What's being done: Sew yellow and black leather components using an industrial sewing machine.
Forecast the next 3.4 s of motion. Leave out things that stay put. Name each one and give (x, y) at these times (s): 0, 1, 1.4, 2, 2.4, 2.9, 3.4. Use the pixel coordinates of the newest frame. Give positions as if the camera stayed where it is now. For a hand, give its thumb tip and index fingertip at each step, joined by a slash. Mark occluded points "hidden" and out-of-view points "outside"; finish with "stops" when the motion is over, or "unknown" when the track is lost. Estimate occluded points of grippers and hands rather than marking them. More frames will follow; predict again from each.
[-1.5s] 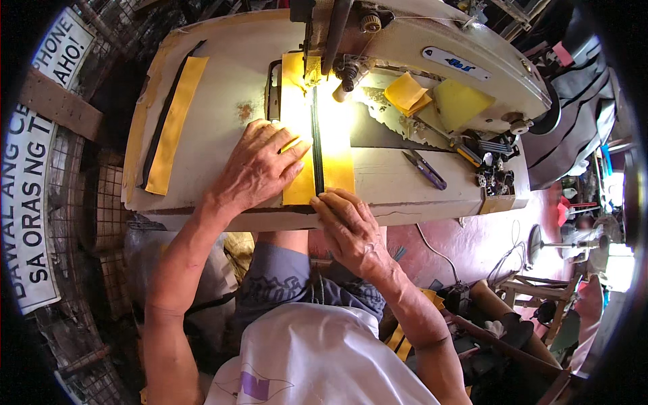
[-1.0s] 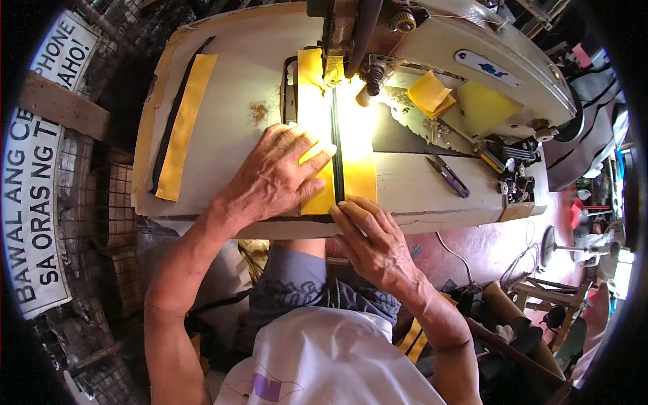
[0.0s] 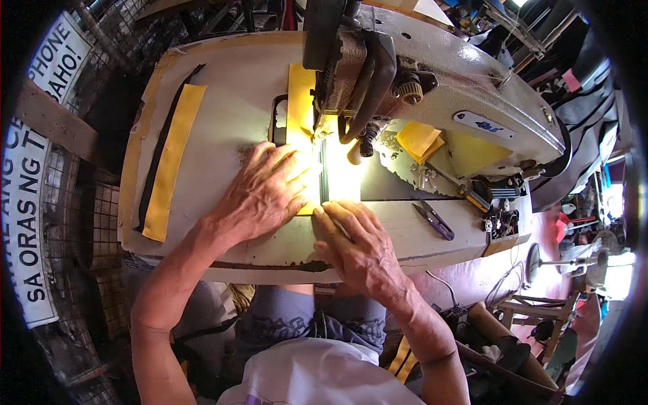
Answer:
yellow two-strip panel with black zipper: (324, 144) (310, 117) (307, 112) stops
left hand: (306, 195)/(315, 172) (297, 178)/(310, 164) (298, 178)/(309, 165) (296, 176)/(305, 164) (296, 181)/(308, 170) stops
right hand: (322, 246)/(321, 212) (315, 210)/(321, 173) (336, 197)/(339, 169) (336, 198)/(337, 178) (335, 198)/(336, 178) (324, 203)/(322, 174) (320, 202)/(321, 173)

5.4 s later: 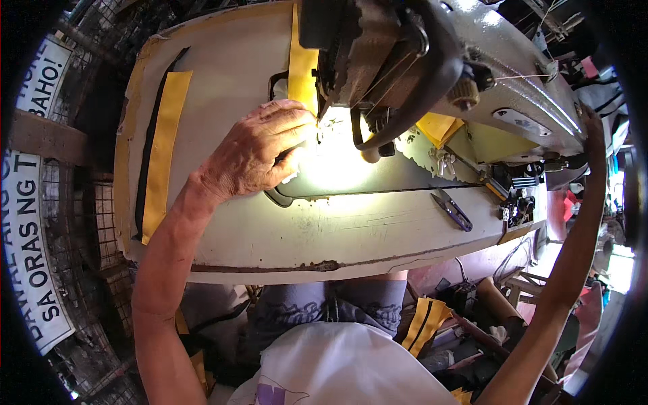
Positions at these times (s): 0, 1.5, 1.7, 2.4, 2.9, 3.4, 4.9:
yellow two-strip panel with black zipper: (306, 71) (217, 150) (221, 152) (225, 151) (230, 146) (224, 135) (222, 119)
black zipper with one yellow strip attached: (161, 154) (161, 154) (161, 154) (161, 154) (161, 154) (161, 154) (144, 187)
dark sewing machine handwheel: (587, 137) (578, 141) (585, 153) stops
left hand: (298, 152)/(310, 136) (192, 159)/(146, 147) (280, 169)/(284, 144) (298, 167)/(312, 152) (301, 163)/(315, 146) (294, 163)/(311, 146) (115, 231)/(116, 222)
right hand: (581, 116)/(582, 100) (583, 122)/(582, 112) (594, 138)/(598, 132) (329, 187)/(333, 162) (331, 186)/(335, 158) (325, 191)/(327, 160) (386, 203)/(391, 181)

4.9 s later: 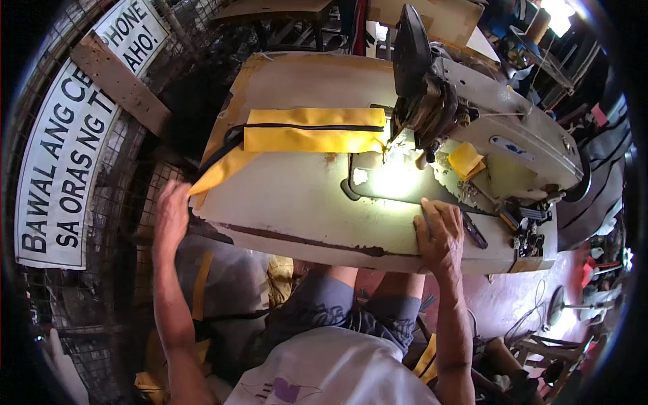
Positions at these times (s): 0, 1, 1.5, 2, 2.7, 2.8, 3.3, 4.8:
black zipper with one yellow strip attached: (221, 168) (299, 194) (310, 198) (313, 195) (304, 190) (304, 190) (304, 190) (311, 201)
plain yellow leather strip: (202, 283) (202, 283) (202, 283) (202, 283) (202, 283) (202, 283) (199, 283) (345, 132)
left hand: (181, 194)/(184, 187) (283, 216)/(282, 182) (301, 227)/(294, 192) (299, 210)/(277, 169) (212, 174)/(209, 149) (168, 184)/(165, 169) (212, 269)/(205, 265) (350, 190)/(367, 181)
right hand: (420, 219)/(426, 201) (399, 223)/(405, 201) (406, 202)/(417, 177) (365, 232)/(378, 191) (370, 222)/(383, 183) (372, 223)/(385, 185) (371, 232)/(388, 203) (356, 245)/(377, 203)

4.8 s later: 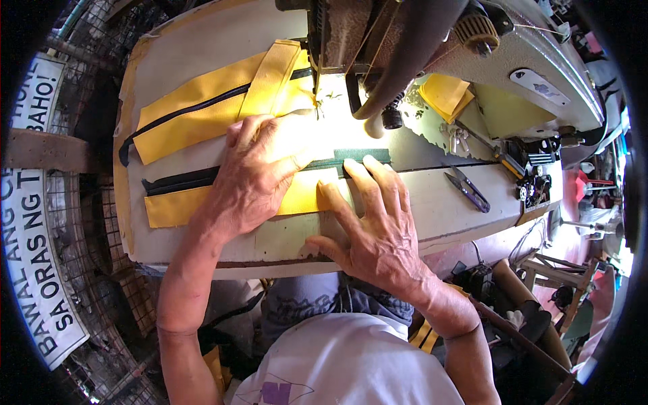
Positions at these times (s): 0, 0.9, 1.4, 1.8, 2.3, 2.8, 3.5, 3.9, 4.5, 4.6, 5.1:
black zipper with one yellow strip attached: (248, 194) (245, 202) (244, 203) (243, 202) (241, 198) (237, 190) (237, 182) (229, 167) (223, 163) stops
plain yellow leather strip: (267, 89) (264, 94) (263, 95) (264, 93) (265, 93) (264, 88) (263, 81) (258, 72) (256, 68) (261, 62) (261, 61)
left hand: (290, 171)/(310, 150) (312, 169)/(318, 152) (306, 171)/(320, 147) (309, 169)/(322, 147) (314, 186)/(320, 159) (312, 181)/(319, 149) (309, 173)/(320, 140) (302, 156)/(315, 130) (303, 152)/(313, 121) stops
right hand: (316, 242)/(329, 184) (329, 235)/(336, 178) (331, 221)/(346, 165) (329, 215)/(339, 158) (329, 213)/(338, 156) (323, 205)/(334, 150) (318, 195)/(331, 140) (349, 193)/(360, 145) unknown

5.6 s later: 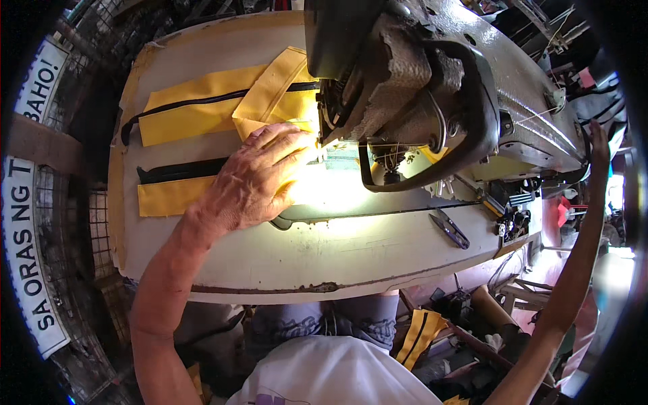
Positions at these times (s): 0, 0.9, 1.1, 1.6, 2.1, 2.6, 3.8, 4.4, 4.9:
black zipper with one yellow strip attached: (218, 184) (218, 198) (299, 218) (340, 226) (343, 221) (348, 220) (349, 227) (350, 210) (350, 195)
plain yellow leather strip: (265, 93) (261, 98) (240, 166) (282, 222) (282, 227) (290, 213) (308, 235) (310, 226) (310, 208)
left hand: (297, 188)/(315, 152) (300, 180)/(309, 148) (338, 197)/(315, 164) (295, 185)/(299, 178) (300, 189)/(308, 162) (281, 251)/(276, 235) (313, 222)/(321, 195) (313, 208)/(321, 182) (313, 208)/(318, 180)
right hand: (585, 135)/(586, 118) (576, 171)/(568, 159) (563, 176)/(569, 172) (326, 268)/(329, 242) (331, 262)/(327, 235) (328, 281)/(329, 254) (333, 283)/(328, 257) (336, 266)/(327, 238) (337, 252)/(330, 222)

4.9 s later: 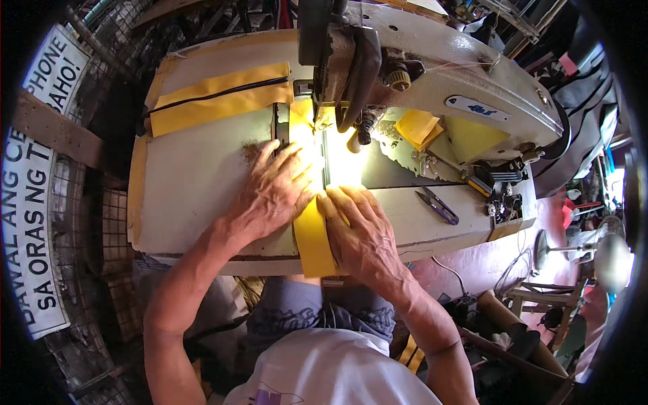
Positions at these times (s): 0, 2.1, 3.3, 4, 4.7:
black zipper with one yellow strip attached: (342, 176) (344, 176) (345, 173) (336, 144) (334, 139)
plain yellow leather strip: (309, 190) (306, 175) (308, 167) (303, 126) (302, 117)
left hand: (311, 190)/(316, 166) (299, 241)/(311, 228) (315, 248)/(324, 221) (309, 195)/(319, 172) (306, 190)/(314, 171)
right hand: (333, 229)/(325, 199) (334, 263)/(330, 238) (336, 266)/(333, 233) (326, 222)/(326, 188) (336, 208)/(337, 186)

